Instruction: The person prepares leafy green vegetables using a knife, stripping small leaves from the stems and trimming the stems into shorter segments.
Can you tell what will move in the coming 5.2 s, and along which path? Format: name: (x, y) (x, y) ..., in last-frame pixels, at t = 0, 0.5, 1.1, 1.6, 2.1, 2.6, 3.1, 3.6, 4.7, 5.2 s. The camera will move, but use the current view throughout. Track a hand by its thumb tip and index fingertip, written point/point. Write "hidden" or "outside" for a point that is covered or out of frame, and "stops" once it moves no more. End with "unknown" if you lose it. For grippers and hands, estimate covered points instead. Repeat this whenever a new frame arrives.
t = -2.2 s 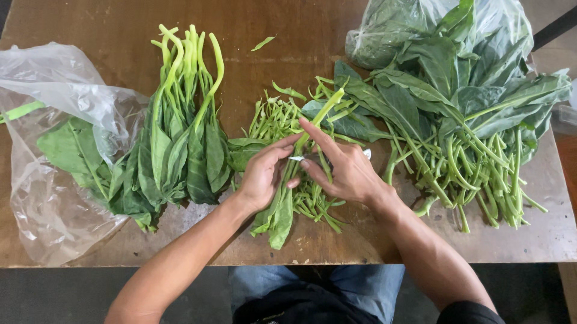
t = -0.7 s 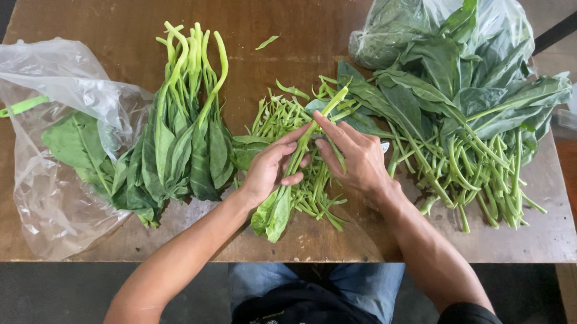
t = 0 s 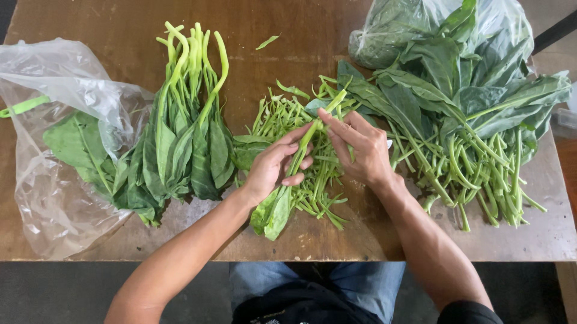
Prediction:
small paring knife: (353, 135) (358, 133) (338, 147) (345, 143) (352, 137) (359, 135) (364, 133) (361, 134) stops
leafy stalk with slim pale stem: (294, 162) (291, 169) (296, 173) (295, 175) (294, 177) (296, 177) (294, 178) (294, 179) (295, 178) (298, 165)
left hand: (292, 146)/(312, 124) (295, 142)/(311, 132) (298, 148)/(311, 130) (300, 149)/(314, 131) (301, 151)/(315, 133) (305, 153)/(319, 133) (305, 151)/(320, 132) (303, 150)/(317, 132) (303, 148)/(318, 134) (300, 146)/(317, 141)
right hand: (332, 131)/(322, 109) (343, 126)/(331, 108) (316, 153)/(345, 92) (321, 147)/(337, 95) (324, 141)/(331, 99) (331, 133)/(330, 105) (348, 122)/(340, 102) (337, 130)/(335, 105) (333, 127)/(335, 111) (342, 127)/(351, 87)

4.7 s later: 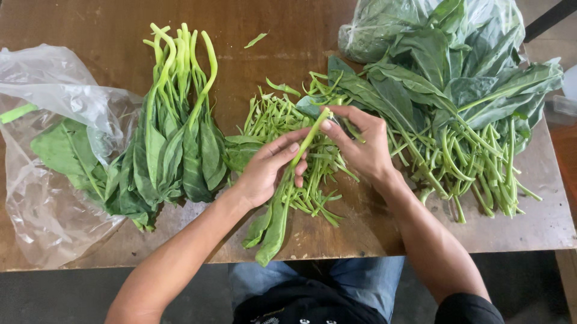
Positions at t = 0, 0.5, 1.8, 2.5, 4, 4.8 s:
small paring knife: (353, 130) (350, 131) (330, 146) (342, 139) (348, 136) (336, 144)
leafy stalk with slim pale stem: (288, 176) (291, 164) (290, 160) (290, 161) (292, 170) (288, 176)
right hand: (324, 124)/(326, 107) (334, 124)/(341, 82) (307, 154)/(302, 115) (316, 140)/(309, 109) (328, 135)/(343, 86) (317, 148)/(323, 98)

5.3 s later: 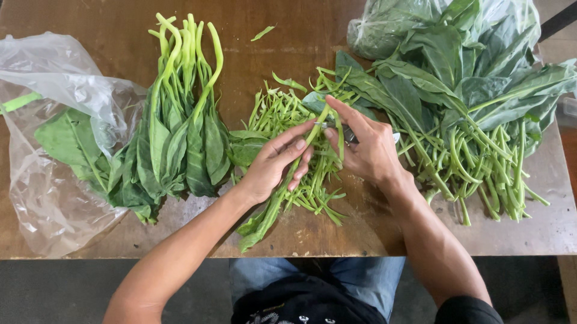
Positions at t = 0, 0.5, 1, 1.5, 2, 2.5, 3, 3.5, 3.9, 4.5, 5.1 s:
small paring knife: (352, 134) (360, 130) (365, 123) (361, 128) (354, 130) (359, 126) (356, 129) (353, 140) (357, 132) (359, 125) (369, 116)
leafy stalk with slim pale stem: (291, 171) (290, 173) (285, 168) (286, 170) (285, 169) (285, 173) (272, 167) (278, 179) (273, 170) (296, 172) (301, 134)
left hand: (303, 144)/(315, 120) (304, 144)/(318, 123) (296, 138)/(311, 118) (298, 140)/(313, 123) (296, 135)/(315, 127) (299, 139)/(318, 138) (286, 134)/(298, 127) (316, 166)/(327, 146) (302, 147)/(308, 118) (309, 152)/(321, 142) (305, 144)/(313, 129)
right hand: (327, 130)/(331, 95) (338, 120)/(332, 100) (351, 111)/(348, 89) (340, 114)/(335, 96) (331, 123)/(333, 95) (330, 120)/(333, 96) (345, 130)/(327, 88) (319, 147)/(327, 92) (335, 130)/(342, 86) (333, 118)/(333, 117) (352, 112)/(362, 86)

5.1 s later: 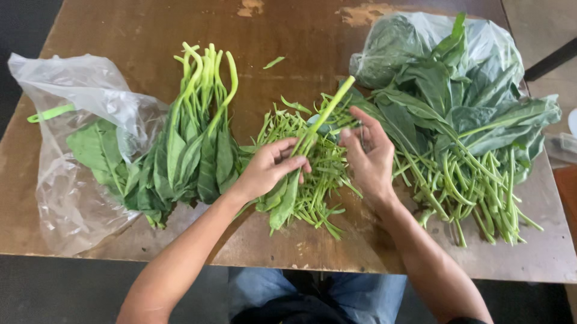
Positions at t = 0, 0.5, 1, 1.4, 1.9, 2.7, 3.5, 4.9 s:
small paring knife: (362, 139) (342, 178) (334, 163) (339, 158) (402, 134) (420, 132) (426, 133) (373, 153)
leafy stalk with slim pale stem: (300, 153) (223, 105) (205, 118) (213, 109) stops
leafy stalk with thick curved stem: (393, 153) (393, 153) (393, 153) (393, 153) (393, 153) (411, 157) (412, 148) (340, 209)
left hand: (304, 162)/(312, 150) (226, 122)/(217, 90) (224, 114)/(204, 83) (258, 116)/(254, 92) (331, 174)/(333, 146) (366, 200)/(381, 188) (372, 152)/(382, 142) (327, 148)/(340, 153)
right hand: (346, 134)/(356, 112) (330, 177)/(332, 154) (321, 163)/(320, 144) (328, 157)/(325, 139) (391, 129)/(394, 123) (415, 146)/(415, 137) (416, 145)/(416, 136) (357, 149)/(353, 123)

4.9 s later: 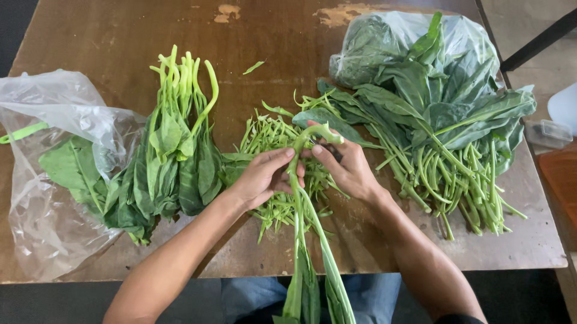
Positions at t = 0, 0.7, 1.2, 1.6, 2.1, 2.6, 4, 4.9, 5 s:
small paring knife: (334, 153) (335, 153) (332, 153) (332, 155) (335, 173) (314, 177) (308, 185) (311, 182) (311, 182)
leafy stalk with thick curved stem: (301, 212) (286, 213) (287, 210) (283, 203) (270, 208) (280, 200) (281, 212) stops
left hand: (289, 150)/(305, 155) (291, 155)/(307, 163) (290, 155)/(301, 157) (290, 153)/(301, 154) (280, 146)/(298, 152) (266, 136)/(285, 136) (281, 149)/(298, 145) (286, 153)/(298, 148) (285, 152)/(296, 148)
right hand: (317, 150)/(312, 125) (313, 149)/(306, 134) (309, 146)/(303, 130) (311, 147)/(303, 133) (314, 143)/(314, 162) (291, 186)/(294, 174) (290, 190)/(283, 159) (291, 188)/(285, 165) (290, 187)/(285, 165)

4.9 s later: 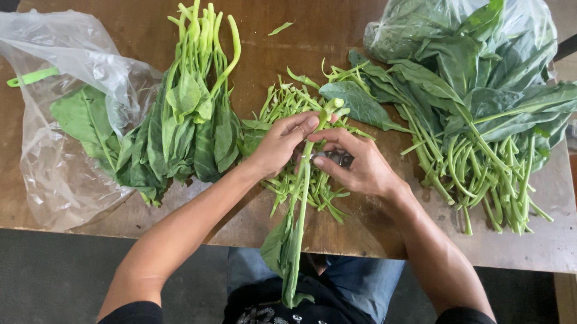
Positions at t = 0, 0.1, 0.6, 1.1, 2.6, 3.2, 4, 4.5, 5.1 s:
small paring knife: (341, 158) (341, 158) (350, 143) (344, 154) (354, 137) (356, 136) (356, 137) (360, 133) (380, 129)
leafy stalk with thick curved stem: (301, 187) (301, 188) (307, 177) (308, 182) (311, 182) (315, 184) (304, 193) (292, 193) (276, 193)
left hand: (315, 122)/(328, 118) (314, 121)/(325, 117) (309, 118)/(327, 109) (310, 118)/(325, 109) (305, 132)/(329, 110) (315, 142)/(330, 114) (319, 149)/(328, 120) (321, 148)/(328, 125) (315, 145)/(319, 125)
right hand: (317, 162)/(313, 136) (317, 161)/(313, 136) (327, 140)/(322, 123) (322, 159)/(320, 121) (333, 140)/(356, 87) (335, 141)/(350, 86) (334, 140)/(343, 90) (334, 133)/(339, 95) (347, 118)/(342, 97)

